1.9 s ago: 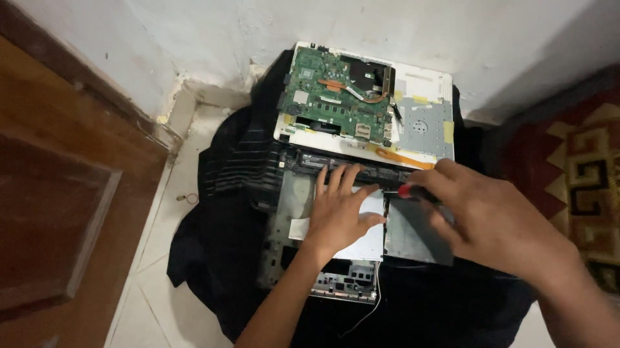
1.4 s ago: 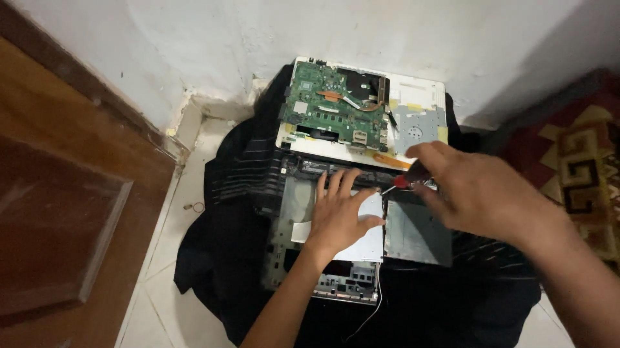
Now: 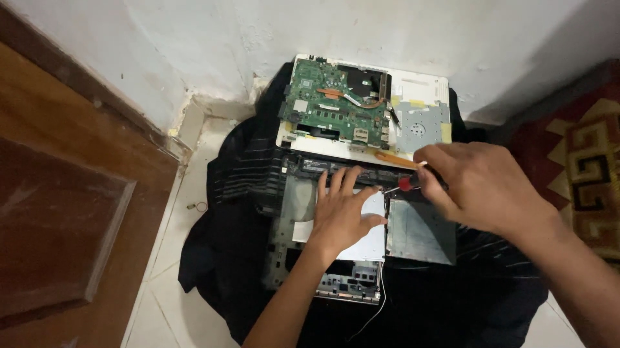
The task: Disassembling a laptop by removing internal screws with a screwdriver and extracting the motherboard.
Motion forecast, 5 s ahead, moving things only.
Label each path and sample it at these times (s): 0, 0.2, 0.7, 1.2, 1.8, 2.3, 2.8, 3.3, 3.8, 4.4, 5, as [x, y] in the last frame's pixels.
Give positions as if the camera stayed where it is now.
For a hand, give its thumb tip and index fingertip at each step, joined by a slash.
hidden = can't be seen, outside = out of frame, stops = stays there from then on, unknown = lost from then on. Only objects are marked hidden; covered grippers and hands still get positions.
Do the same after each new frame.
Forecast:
right hand: [421, 171]/[421, 166] [419, 173]/[433, 163] [428, 177]/[441, 150] [413, 185]/[434, 156] [417, 176]/[444, 175] [433, 199]/[421, 176] [418, 202]/[416, 167] [427, 179]/[442, 147] [417, 191]/[437, 145] [422, 168]/[451, 174] [401, 192]/[439, 182]

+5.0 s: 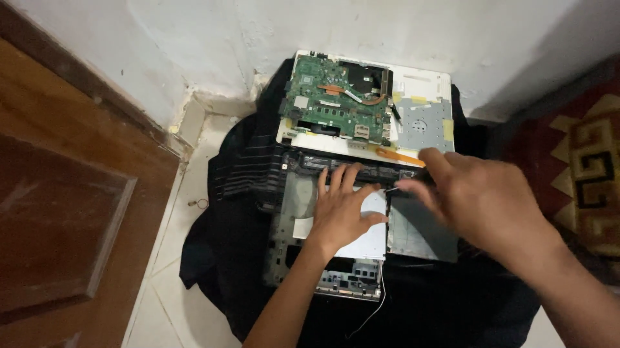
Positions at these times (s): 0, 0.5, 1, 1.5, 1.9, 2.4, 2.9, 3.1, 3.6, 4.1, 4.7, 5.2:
red and black screwdriver: [409, 181] [407, 180] [409, 180] [411, 180] [415, 181] [416, 181] [414, 182] [412, 182] [413, 181] [411, 184] [413, 182] [436, 189]
right hand: [401, 189]/[439, 178] [427, 190]/[420, 151] [408, 184]/[440, 168] [418, 177]/[437, 161] [425, 172]/[441, 163] [427, 172]/[443, 164] [423, 173]/[438, 164] [439, 195]/[427, 158] [419, 189]/[437, 155] [431, 192]/[430, 160] [425, 176]/[439, 162] [457, 181]/[472, 162]

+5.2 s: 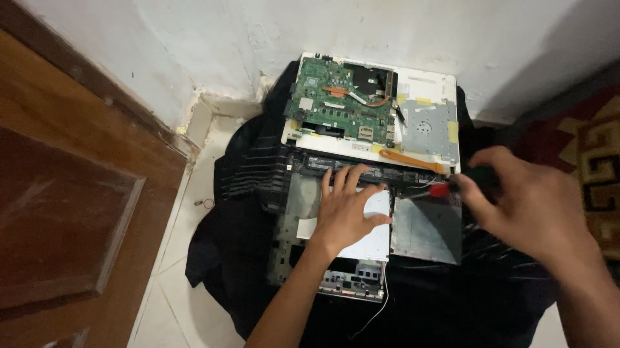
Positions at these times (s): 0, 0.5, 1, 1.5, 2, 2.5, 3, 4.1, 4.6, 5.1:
red and black screwdriver: [441, 189] [483, 223] [487, 226] [491, 235] [409, 216] [375, 255] [369, 254] [352, 261] [341, 259] [341, 261]
left hand: [390, 218]/[383, 188] [418, 229]/[414, 214] [424, 216]/[414, 215] [359, 206]/[354, 196] [325, 197]/[323, 182] [338, 210]/[323, 177] [338, 209]/[323, 177] [372, 222]/[372, 193] [378, 222]/[378, 189] [378, 222]/[380, 192]
right hand: [462, 182]/[477, 163] [528, 221]/[530, 220] [529, 226]/[532, 223] [537, 237]/[543, 232] [445, 222]/[456, 209] [402, 255]/[409, 245] [394, 255]/[403, 244] [369, 276]/[379, 258] [356, 291]/[351, 252] [354, 289]/[353, 266]

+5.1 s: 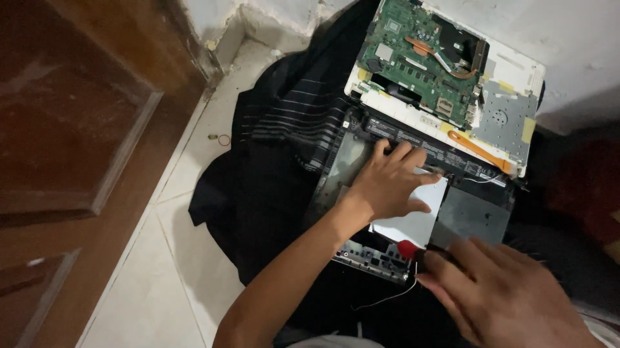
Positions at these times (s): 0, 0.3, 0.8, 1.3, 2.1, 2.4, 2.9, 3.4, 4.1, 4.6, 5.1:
right hand: [421, 284]/[425, 259] [409, 299]/[430, 245] [438, 295]/[422, 251] [421, 297]/[434, 239] [443, 292]/[440, 251] [438, 295]/[434, 256] [453, 301]/[443, 248] [440, 307]/[448, 250] [441, 291]/[454, 252] [454, 280]/[448, 250] [438, 294]/[450, 250]

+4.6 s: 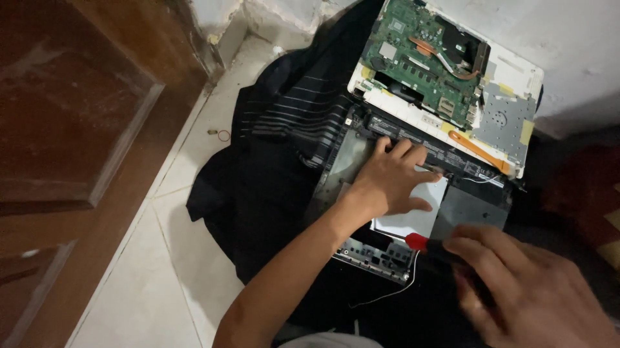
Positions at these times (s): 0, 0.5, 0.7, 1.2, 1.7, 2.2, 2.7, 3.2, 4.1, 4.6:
red and black screwdriver: [418, 242] [418, 245] [423, 242] [422, 244] [422, 247] [417, 250] [419, 255] [424, 253] [416, 258] [418, 256]
right hand: [455, 275]/[450, 245] [439, 289]/[451, 245] [460, 274]/[463, 233] [440, 280]/[463, 238] [448, 289]/[461, 246] [443, 293]/[441, 246] [433, 289]/[451, 262] [453, 288]/[456, 257] [432, 310]/[435, 266] [439, 299]/[436, 260]

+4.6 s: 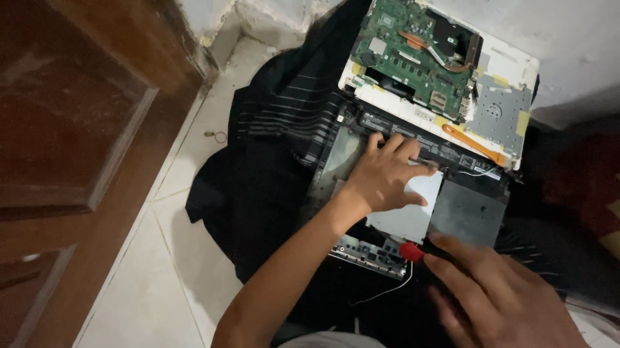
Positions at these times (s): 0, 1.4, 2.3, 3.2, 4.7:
red and black screwdriver: [412, 251] [442, 248] [514, 264] [517, 265] [524, 263]
left hand: [431, 204]/[432, 172] [432, 205]/[437, 174] [486, 231]/[492, 214] [466, 217]/[460, 206] [395, 247]/[427, 172]
right hand: [433, 294]/[429, 255] [468, 275]/[481, 244] [549, 282]/[556, 276] [550, 280]/[553, 278] [561, 280]/[558, 283]

